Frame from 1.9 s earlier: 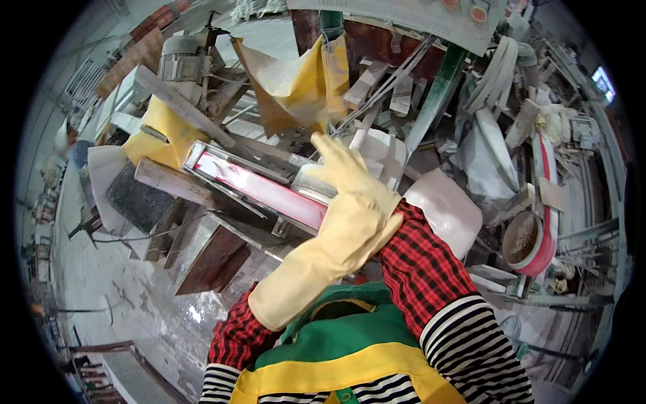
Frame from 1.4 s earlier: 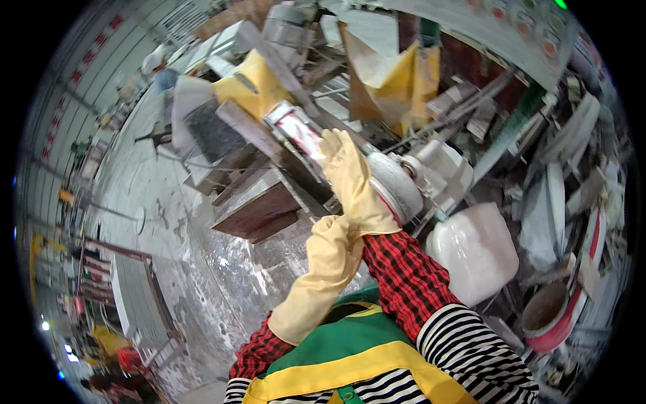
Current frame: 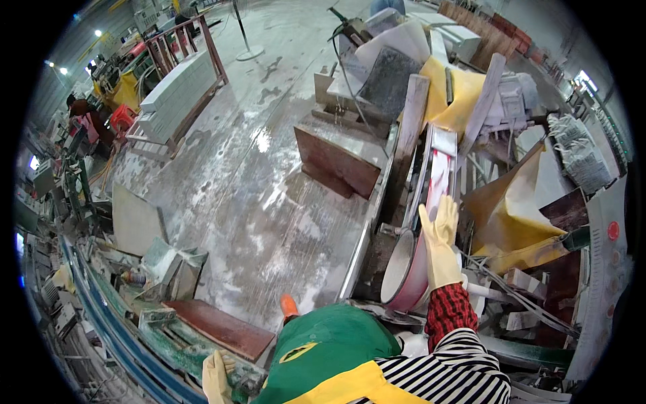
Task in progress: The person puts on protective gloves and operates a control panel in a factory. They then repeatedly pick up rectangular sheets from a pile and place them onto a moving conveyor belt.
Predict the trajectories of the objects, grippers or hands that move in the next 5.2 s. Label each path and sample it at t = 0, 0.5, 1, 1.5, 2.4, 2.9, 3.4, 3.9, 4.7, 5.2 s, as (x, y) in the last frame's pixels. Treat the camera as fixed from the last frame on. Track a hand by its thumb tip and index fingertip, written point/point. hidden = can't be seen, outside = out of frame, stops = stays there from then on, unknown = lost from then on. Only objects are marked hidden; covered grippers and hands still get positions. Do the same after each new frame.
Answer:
left hand: (219, 353)/(226, 355) (197, 374)/(205, 371) (183, 371)/(185, 371) (187, 369)/(186, 369) (208, 374)/(201, 373) (209, 355)/(206, 353) (212, 325)/(215, 324) (211, 311)/(212, 317) (231, 288)/(232, 293) (226, 304)/(229, 307)
right hand: (422, 210)/(444, 196) (427, 201)/(450, 190) (452, 229)/(464, 224) (465, 250)/(477, 240) (463, 188)/(474, 177) (426, 175)/(430, 159) (382, 255)/(382, 250) (413, 284)/(433, 272) (401, 287)/(427, 280) (430, 269)/(438, 265)

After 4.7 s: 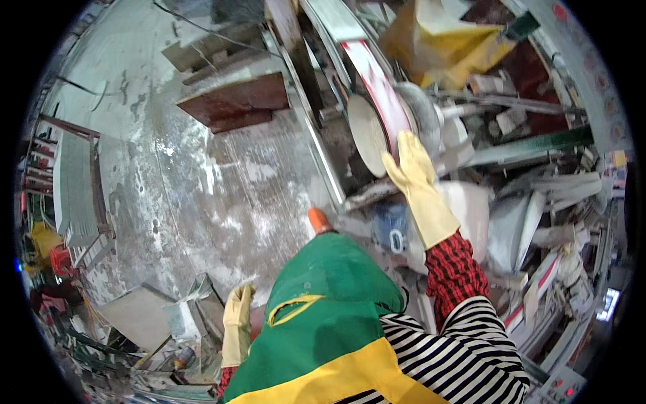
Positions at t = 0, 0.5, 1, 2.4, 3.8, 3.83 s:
left hand: (248, 286)/(253, 289) (258, 303)/(262, 301) (260, 350)/(256, 355) (270, 367)/(270, 389) (276, 362)/(267, 384) (276, 362)/(267, 384)
right hand: (386, 155)/(404, 132) (400, 120)/(404, 112) unknown

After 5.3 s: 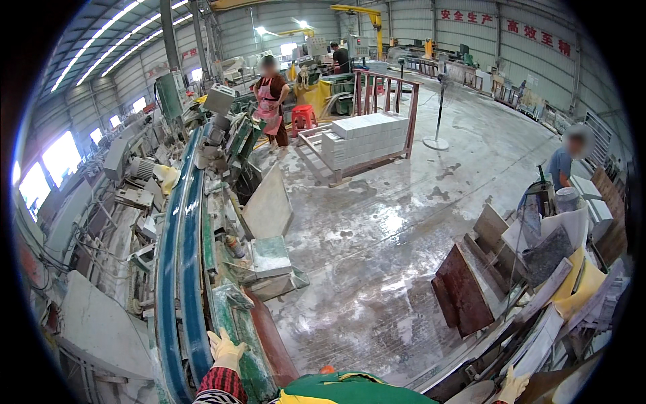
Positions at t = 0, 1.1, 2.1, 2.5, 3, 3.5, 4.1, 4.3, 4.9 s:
white rectangular marble tile: (537, 342) (537, 342) (537, 342) (537, 342) (517, 362) (467, 350) (381, 316) (350, 309) (360, 295)
left hand: (246, 346)/(220, 329) (248, 348)/(219, 329) (247, 348)/(219, 329) (247, 348)/(220, 330) (246, 347)/(219, 330) (252, 334)/(227, 319) (396, 322)/(399, 319) (363, 311)/(367, 303) (340, 287)/(353, 286)
right hand: (512, 372)/(525, 371) (514, 369)/(527, 367) (513, 385)/(512, 368) (508, 393)/(509, 376) (500, 402)/(500, 388) (516, 386)/(528, 369) (410, 354)/(421, 308) (375, 345)/(380, 302) (385, 324)/(389, 295)

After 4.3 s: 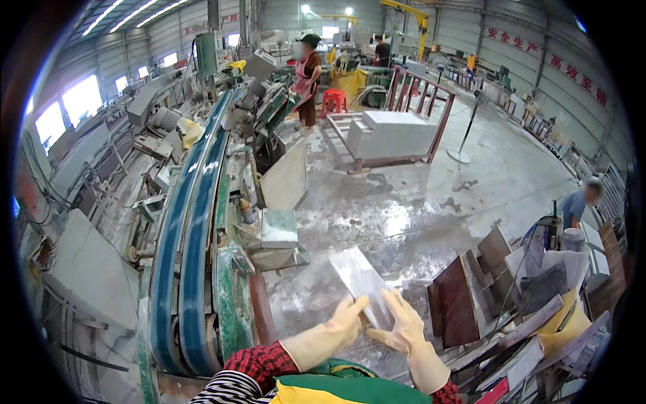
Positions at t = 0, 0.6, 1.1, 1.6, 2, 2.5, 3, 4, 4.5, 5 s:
white rectangular marble tile: (364, 289) (373, 279) (387, 297) (387, 288) (388, 306) (390, 295) (312, 282) (182, 267) (183, 264) (184, 262)
left hand: (367, 297)/(372, 290) (351, 269)/(362, 270) (373, 278)/(377, 283) (375, 272)/(383, 275) (379, 256)/(378, 253) (374, 331)/(381, 312) (297, 278)/(305, 274) (177, 271)/(175, 271) (180, 271)/(187, 278) (202, 225)/(208, 232)
right hand: (373, 332)/(387, 291) (389, 313)/(397, 286) (417, 237)/(432, 227) (405, 313)/(400, 301) (402, 320)/(394, 308) (402, 308)/(397, 299) (348, 283)/(342, 275) (391, 321)/(390, 317) (383, 323)/(383, 320) (387, 334)/(388, 332)

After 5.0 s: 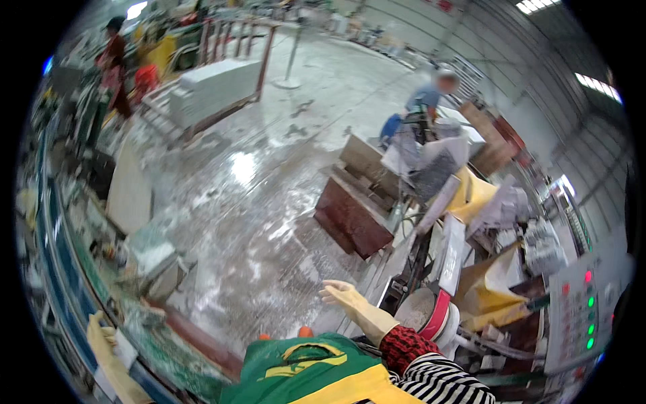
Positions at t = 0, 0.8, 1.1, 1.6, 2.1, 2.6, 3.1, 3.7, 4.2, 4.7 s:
white rectangular marble tile: (451, 252) (471, 244) (472, 246) (480, 252) (418, 235) (354, 254) (294, 261) (328, 275) (352, 265) (373, 269)
left hand: (96, 312)/(105, 314) (268, 286)/(268, 289) (270, 286)/(268, 289) (339, 266)/(336, 267) (338, 238)/(339, 230) (293, 252)/(300, 244) (272, 244)/(276, 239) (283, 226)/(285, 228) (328, 266)/(319, 252) (299, 229)/(274, 211)
right hand: (326, 285)/(322, 281) (435, 281)/(461, 277) (431, 285)/(456, 277) (446, 281)/(451, 273) (362, 280)/(365, 253) (326, 207)/(333, 177) (320, 280)/(312, 255) (328, 269)/(321, 258) (337, 257)/(325, 250) (346, 266)/(330, 256)

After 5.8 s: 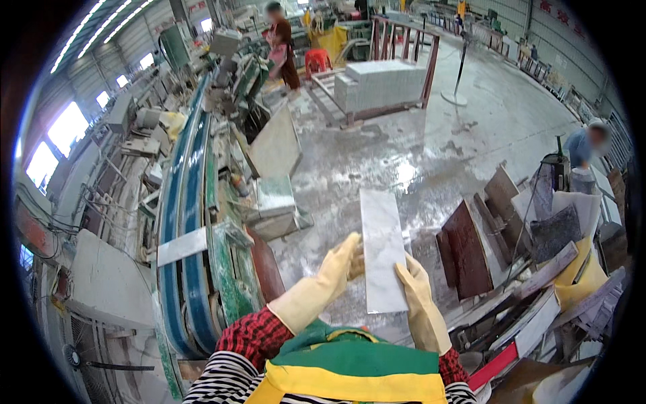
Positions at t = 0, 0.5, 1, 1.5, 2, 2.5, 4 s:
white rectangular marble tile: (384, 250) (342, 218) (203, 249) (192, 281) (192, 276) (190, 250) (188, 217)
left hand: (357, 238)/(369, 241) (319, 252)/(333, 233) (201, 259)/(202, 252) (190, 285)/(188, 283) (190, 278)/(190, 277) (189, 253)/(186, 251) (191, 215)/(192, 219)
right hand: (397, 264)/(393, 250) (350, 228)/(352, 217) (240, 224)/(240, 219) (274, 227)/(274, 224) (285, 231)/(286, 228) (283, 233)/(284, 229) (283, 241)/(288, 237)

